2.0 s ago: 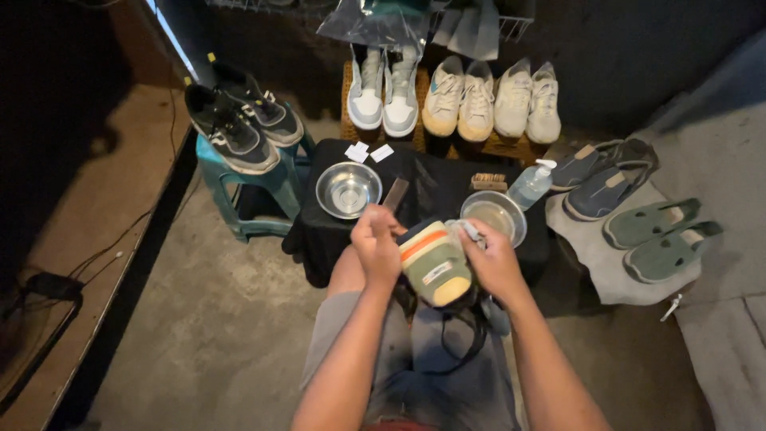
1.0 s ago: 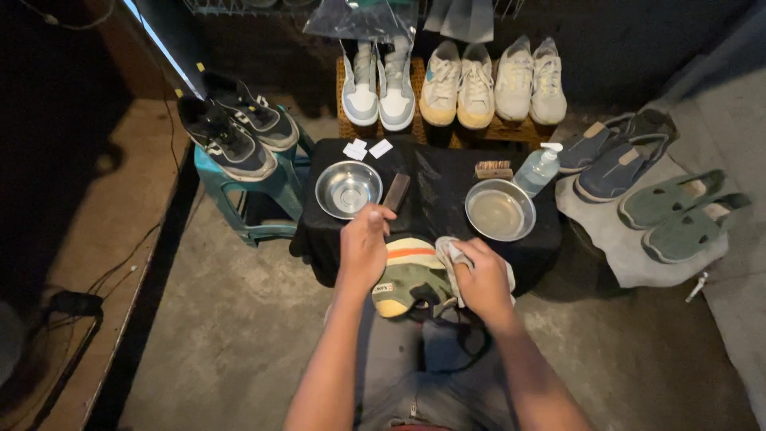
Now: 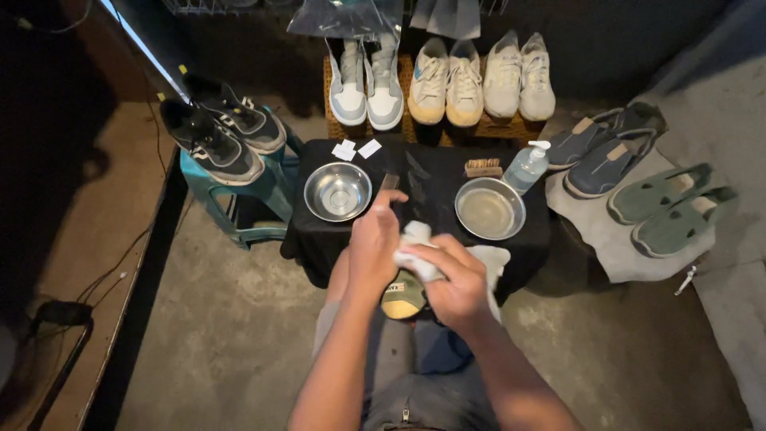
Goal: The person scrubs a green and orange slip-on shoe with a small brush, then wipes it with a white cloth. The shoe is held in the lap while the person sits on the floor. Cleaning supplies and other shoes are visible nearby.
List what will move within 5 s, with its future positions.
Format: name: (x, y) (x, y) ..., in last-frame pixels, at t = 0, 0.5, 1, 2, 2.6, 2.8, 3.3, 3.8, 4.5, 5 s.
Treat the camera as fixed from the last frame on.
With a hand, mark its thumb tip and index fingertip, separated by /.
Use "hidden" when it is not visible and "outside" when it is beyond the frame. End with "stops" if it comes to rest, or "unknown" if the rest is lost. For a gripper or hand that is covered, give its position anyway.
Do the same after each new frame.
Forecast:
green and orange sneaker: (405, 291) (396, 282) (385, 281) (394, 284) (390, 287) (390, 287) (385, 289) stops
white cloth: (421, 254) (443, 261) (415, 259) (438, 265) (439, 268) (439, 268) (426, 265) (431, 272) (426, 269) (420, 265)
left hand: (379, 204)/(407, 203) (342, 209)/(366, 219) (355, 200)/(378, 211) (345, 205)/(370, 217) (338, 207)/(359, 227) (341, 206)/(356, 228) (349, 216)/(342, 237) (348, 221)/(336, 244) (345, 218)/(344, 236) (350, 222)/(348, 237)
right hand: (410, 262)/(404, 251) (447, 269)/(428, 255) (409, 262)/(396, 257) (441, 264)/(430, 252) (446, 275)/(431, 260) (443, 261)/(435, 254) (423, 270)/(418, 259) (434, 283)/(430, 269) (435, 281)/(422, 263) (419, 274)/(409, 254)

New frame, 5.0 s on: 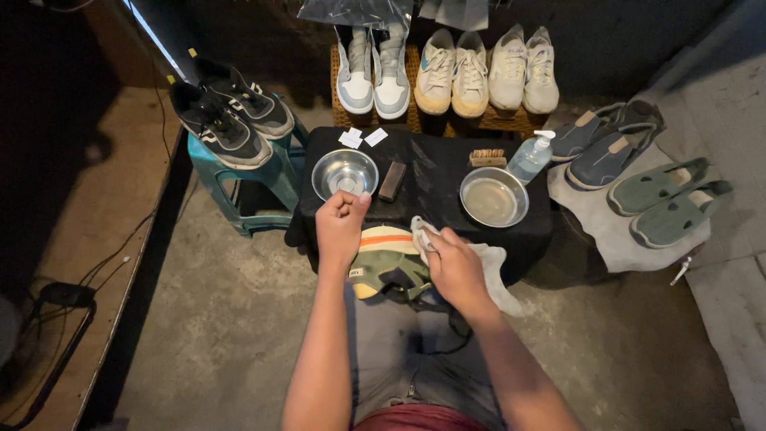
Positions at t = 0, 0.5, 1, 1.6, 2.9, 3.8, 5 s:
green and orange sneaker: (395, 262) (405, 261) (407, 257) (423, 254) (407, 252) (400, 257) (397, 258)
white cloth: (431, 242) (453, 242) (444, 234) (504, 247) (454, 238) (450, 243) (437, 229)
left hand: (365, 197)/(362, 211) (365, 195)/(361, 213) (375, 185)/(369, 206) (395, 196)/(368, 211) (382, 196)/(367, 199) (377, 207)/(359, 206) (378, 201)/(363, 201)
right hand: (430, 250)/(421, 231) (465, 255)/(451, 237) (455, 244)/(442, 229) (517, 226)/(514, 217) (455, 250)/(440, 235) (453, 255)/(437, 245) (445, 240)/(424, 231)

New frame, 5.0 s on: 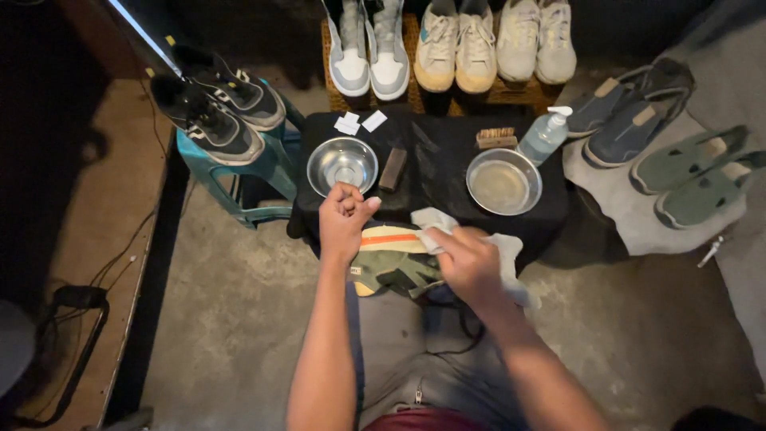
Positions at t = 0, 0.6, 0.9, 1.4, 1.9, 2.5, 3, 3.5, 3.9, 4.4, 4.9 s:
green and orange sneaker: (397, 260) (399, 265) (403, 262) (405, 266) (415, 264) stops
white cloth: (439, 230) (442, 239) (470, 243) (460, 242) (482, 247) (485, 244) (470, 240) (466, 240) (480, 251) (470, 246) (468, 242)
left hand: (375, 200)/(359, 200) (382, 208)/(358, 208) (371, 204)/(353, 208) (381, 208)/(365, 208) (376, 209)/(353, 214) (379, 207)/(356, 208) (391, 208)/(366, 207) (389, 209)/(364, 207) stops
right hand: (448, 241)/(425, 233) (447, 254)/(431, 239) (477, 258)/(460, 245) (452, 260)/(436, 244) (483, 262)/(469, 247) (483, 260)/(470, 246) (460, 253)/(446, 243) (470, 260)/(465, 250) (481, 259)/(482, 247) (470, 259)/(465, 248) (459, 258)/(448, 245)

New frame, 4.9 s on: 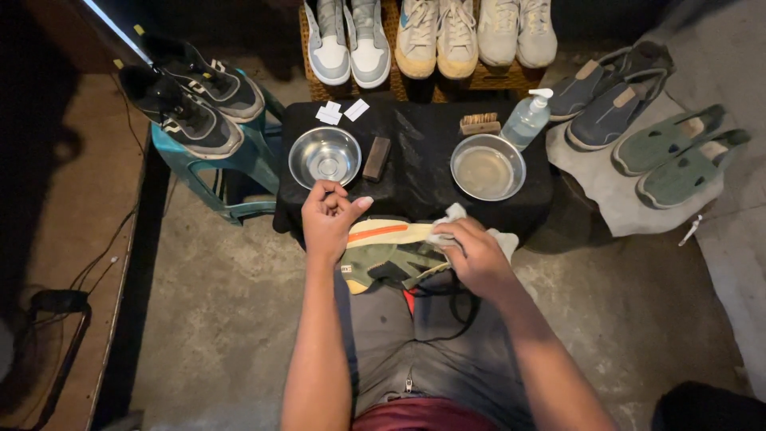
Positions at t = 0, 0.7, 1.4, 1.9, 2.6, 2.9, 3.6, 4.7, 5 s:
green and orange sneaker: (397, 254) (395, 258) (398, 253) (398, 254) (395, 254) (394, 255) (358, 274) (370, 262) (368, 267)
white cloth: (452, 227) (449, 229) (459, 226) (459, 225) (459, 221) (463, 226) (444, 255) (463, 261) (462, 261)
left hand: (368, 200)/(345, 194) (372, 205)/(346, 202) (377, 201)/(350, 195) (367, 201)/(342, 200) (369, 202)/(343, 196) (356, 203)/(335, 201) (316, 190)/(337, 203) (329, 179)/(343, 200) (355, 189)/(346, 199)
right hand: (444, 245)/(432, 232) (444, 240)/(435, 234) (455, 242)/(442, 233) (464, 237)/(449, 232) (445, 232)/(434, 225) (459, 239)/(450, 231) (360, 253)/(335, 246) (391, 238)/(377, 232) (382, 245)/(366, 239)

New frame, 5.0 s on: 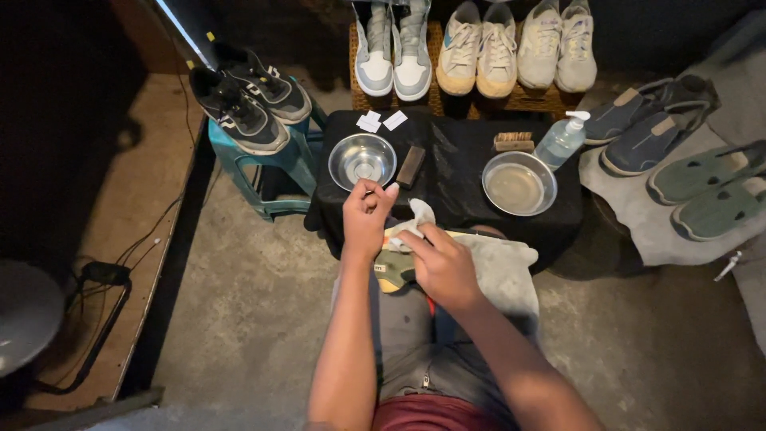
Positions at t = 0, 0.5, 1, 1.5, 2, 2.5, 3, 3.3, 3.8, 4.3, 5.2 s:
green and orange sneaker: (399, 263) (413, 256) (411, 260) (416, 255) (405, 263) (412, 259) (403, 269) (406, 266) (414, 260) (418, 261) (407, 273)
white cloth: (491, 266) (464, 250) (497, 263) (467, 251) (497, 268) (470, 254) (494, 270) (497, 271) (472, 261) (508, 270) (498, 273)
left hand: (393, 189)/(384, 199) (381, 179)/(386, 197) (408, 176)/(404, 194) (389, 176)/(391, 196) (389, 184)/(390, 201) (384, 184)/(385, 200) (397, 179)/(400, 200) (394, 181)/(396, 200) (386, 183)/(389, 203) (395, 181)/(400, 206) (385, 180)/(398, 206)
right hand: (414, 244)/(399, 236) (458, 237)/(452, 227) (435, 242)/(424, 233) (456, 236)/(453, 224) (427, 248)/(418, 240) (456, 245)/(451, 234) (421, 249)/(404, 238) (433, 248)/(419, 243) (457, 247)/(456, 237) (454, 244)/(457, 239) (422, 254)/(411, 245)

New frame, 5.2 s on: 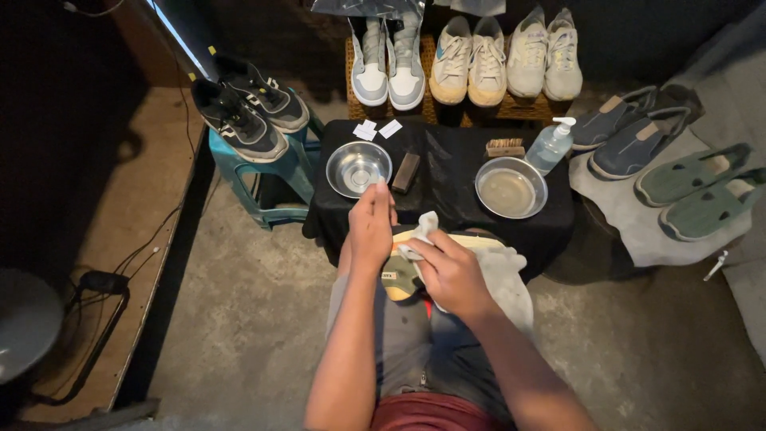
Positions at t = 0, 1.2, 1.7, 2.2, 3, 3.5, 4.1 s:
green and orange sneaker: (403, 271) (401, 262) (410, 261) (410, 263) (403, 263) (407, 260) (418, 260)
white cloth: (491, 269) (492, 272) (463, 265) (459, 264) (453, 267) (455, 268) (474, 266)
left hand: (381, 181)/(394, 207) (364, 191)/(373, 214) (401, 213)/(387, 217) (413, 231)/(390, 212) (417, 236)/(394, 207) (421, 237)/(399, 207) (411, 231)/(386, 207)
right hand: (418, 252)/(407, 243) (437, 250)/(428, 237) (453, 244)/(449, 230) (470, 229)/(470, 227) (431, 241)/(444, 239) (446, 241)/(454, 237) (482, 255)/(479, 245)

